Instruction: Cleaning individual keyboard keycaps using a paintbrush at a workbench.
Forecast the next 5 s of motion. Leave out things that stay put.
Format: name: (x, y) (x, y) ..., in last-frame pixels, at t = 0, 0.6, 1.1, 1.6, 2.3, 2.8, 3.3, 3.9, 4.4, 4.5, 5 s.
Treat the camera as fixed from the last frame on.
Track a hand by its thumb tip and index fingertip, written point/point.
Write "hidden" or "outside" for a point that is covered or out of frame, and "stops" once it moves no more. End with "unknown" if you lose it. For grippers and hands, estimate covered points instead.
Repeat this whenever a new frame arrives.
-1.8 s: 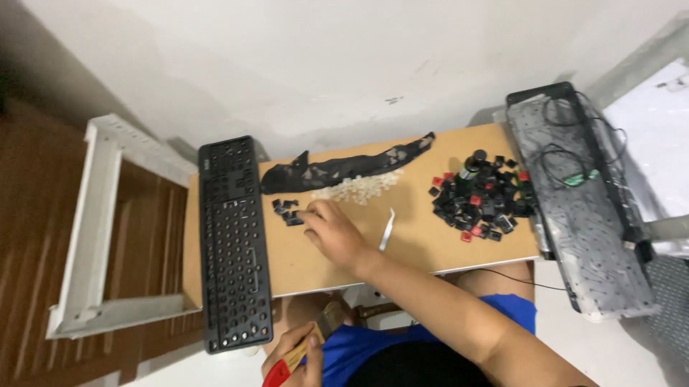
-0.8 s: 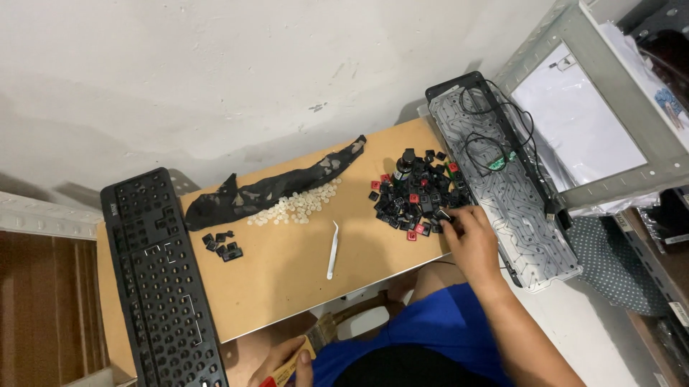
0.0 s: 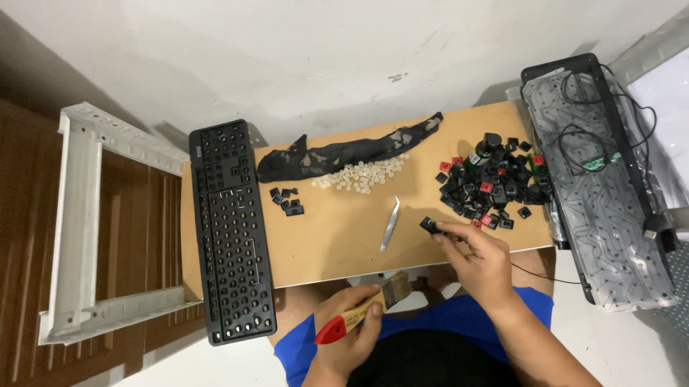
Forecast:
paintbrush with red-tipped wooden handle: (364, 310) (369, 287) (367, 291) (372, 295) (349, 318) (358, 301) (361, 292) (364, 303) (376, 308) (370, 305) (372, 302)
wide black keycap: (428, 225) (411, 267) (411, 273) (409, 272) (408, 270) (412, 270) (412, 271) (409, 271) (413, 273) (417, 274) (418, 269)
left hand: (378, 301)/(377, 288) (393, 272)/(397, 251) (402, 282)/(397, 269) (409, 288)/(395, 281) (371, 296)/(381, 291) (373, 279)/(381, 269) (380, 269)/(385, 260) (387, 282)/(396, 287) (399, 290)/(407, 298) (393, 283)/(402, 275) (394, 285)/(400, 284)
right hand: (440, 239)/(441, 227) (419, 284)/(431, 255) (417, 284)/(418, 262) (418, 279)/(409, 254) (413, 275)/(403, 252) (419, 273)/(406, 252) (417, 276)/(404, 260) (418, 277)/(403, 257) (418, 281)/(411, 265) (419, 280)/(416, 266) (424, 279)/(412, 260)

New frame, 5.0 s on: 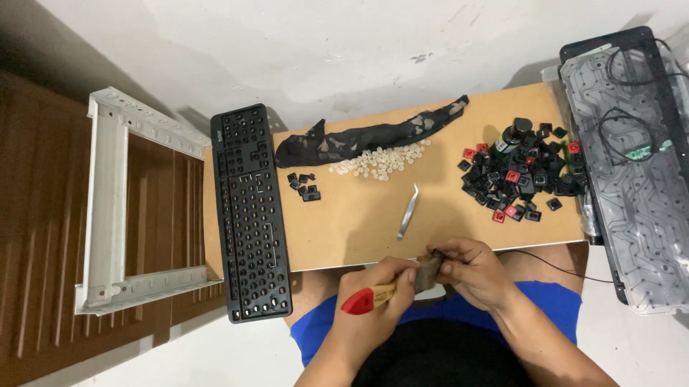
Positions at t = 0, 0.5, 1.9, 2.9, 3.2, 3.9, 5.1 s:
paintbrush with red-tipped wooden handle: (388, 289) (383, 291) (391, 295) (387, 284) (389, 285) (387, 301) (364, 311)
wide black keycap: (437, 258) (443, 257) (447, 248) (433, 246) (436, 249) (423, 251) (323, 197)
left hand: (410, 273)/(416, 272) (413, 268)/(416, 292) (413, 279)/(419, 301) (408, 267)/(402, 295) (414, 272)/(394, 299) (408, 296)/(393, 315) (374, 301)/(381, 312)
right hand: (443, 268)/(432, 248) (445, 265)/(443, 247) (455, 254)/(455, 237) (444, 246)/(434, 231) (449, 245)/(440, 231) (437, 243)/(429, 227) (442, 212)/(437, 195)

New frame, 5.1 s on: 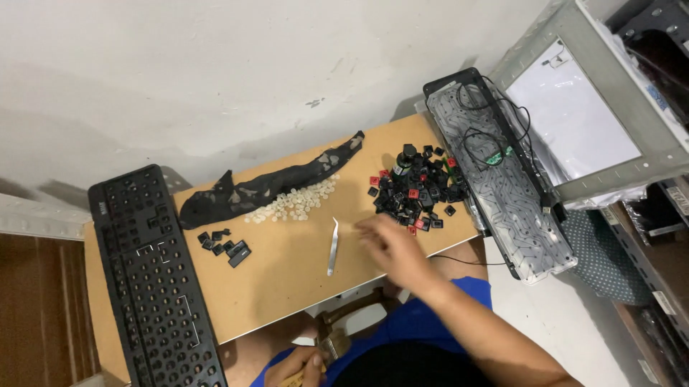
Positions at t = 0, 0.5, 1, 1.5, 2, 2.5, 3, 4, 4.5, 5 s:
paintbrush with red-tipped wooden handle: (310, 365) (319, 366) (345, 343) (339, 324) (340, 328) (344, 324) (341, 326) (307, 331) (329, 340) (333, 349)
small black keycap: (437, 224) (436, 225) (401, 260) (379, 276) (375, 281) (377, 282) (377, 286) (374, 284) (378, 285) (378, 300)
left hand: (318, 351)/(328, 361) (337, 344)/(345, 357) (361, 327)/(372, 310) (353, 307)/(363, 307) (354, 311)/(366, 311) (362, 310)/(368, 310) (354, 309)/(361, 318) (319, 307)/(332, 308) (346, 319)/(358, 314) (352, 326)/(362, 321)
right hand: (363, 244)/(354, 229) (436, 230)/(436, 218) (407, 265)/(398, 252) (386, 276)/(377, 268) (381, 281)/(370, 275) (381, 282)/(369, 277) (381, 283)/(371, 281) (383, 287)/(376, 277) (382, 294)/(376, 275) (384, 301)/(367, 291)

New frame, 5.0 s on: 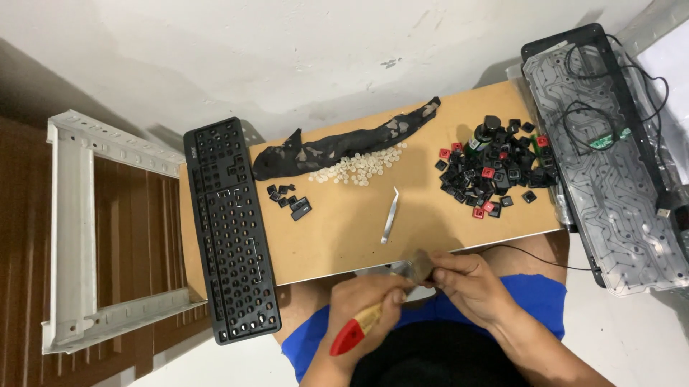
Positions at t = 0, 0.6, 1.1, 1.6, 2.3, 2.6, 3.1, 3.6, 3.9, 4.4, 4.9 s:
paintbrush with red-tipped wooden handle: (379, 309) (388, 316) (376, 299) (382, 322) (367, 307) (339, 322) (325, 343) (338, 323) (355, 317) (371, 311) (408, 327)
small black keycap: (431, 273) (433, 265) (433, 265) (424, 263) (411, 259) (371, 252) (327, 232) (285, 212) stops
small black keycap: (506, 201) (506, 201) (506, 201) (506, 201) (506, 201) (506, 201) (506, 201) (504, 199) (503, 198) (497, 225) (450, 257)
left hand: (401, 291)/(412, 289) (415, 301)/(413, 327) (397, 284)/(409, 293) (405, 304)/(409, 319) (387, 290)/(398, 305) (351, 303)/(367, 314) (335, 323)/(352, 325) (343, 307)/(358, 313) (370, 301)/(382, 306) (382, 303)/(385, 284) (430, 315)/(424, 287)
right hand: (437, 275)/(421, 262) (440, 267)/(430, 254) (441, 273)/(433, 256) (431, 273)/(429, 258) (421, 265)/(416, 251) (378, 255)/(375, 237) (276, 219)/(274, 218) (446, 208)/(436, 188) (509, 208)/(502, 194) (502, 235)/(495, 217) (453, 262)/(442, 247)

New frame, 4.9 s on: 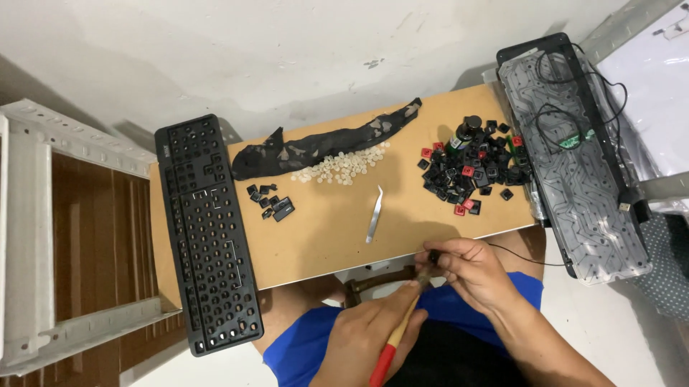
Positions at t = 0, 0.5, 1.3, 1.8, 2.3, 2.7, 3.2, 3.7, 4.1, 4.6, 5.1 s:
paintbrush with red-tipped wooden handle: (401, 326) (400, 332) (392, 331) (387, 312) (385, 313) (378, 323) (358, 309) (364, 290) (338, 300) (277, 326) (286, 344)
small black keycap: (434, 256) (435, 266) hidden hidden hidden hidden hidden (414, 258) (401, 265) (314, 233) (268, 201)
left hand: (421, 312)/(416, 284) (413, 329)/(430, 305) (411, 327)/(419, 299) (405, 301)/(407, 278) (405, 304)/(409, 279) (401, 308)/(402, 282) (380, 295)/(386, 271) (380, 278)/(384, 264) (355, 285)/(360, 273) (284, 312)/(285, 295) (294, 329)/(296, 310)
right hand: (438, 260)/(426, 246) (443, 269)/(423, 258) (432, 283)/(417, 265) (439, 268)/(422, 252) (443, 271)/(422, 258) (434, 274)/(422, 258) (422, 263)/(421, 259) (419, 260)/(415, 251) (406, 264)/(401, 260) (320, 236)/(311, 228) (316, 198)/(297, 192)

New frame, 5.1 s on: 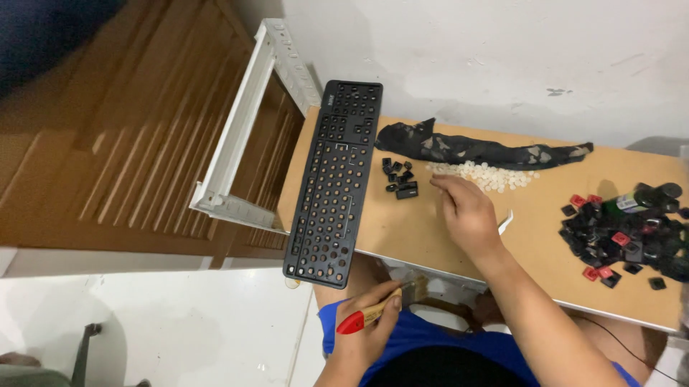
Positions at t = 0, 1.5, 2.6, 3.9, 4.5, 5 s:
paintbrush with red-tipped wooden handle: (382, 306) (459, 317) (497, 334) (490, 371) (495, 378) (483, 348)
small black keycap: (657, 283) (519, 302) (533, 315) (538, 353) (526, 352) (513, 337)
left hand: (397, 298)/(401, 283) (478, 309)/(482, 298) (521, 325)/(528, 317) (515, 367)/(521, 354) (518, 375)/(526, 359) (506, 341)/(513, 337)
right hand: (449, 195)/(433, 182) (514, 310)/(510, 290) (542, 323)/(530, 298) (546, 365)/(535, 337) (529, 363)/(526, 347) (517, 342)/(515, 328)

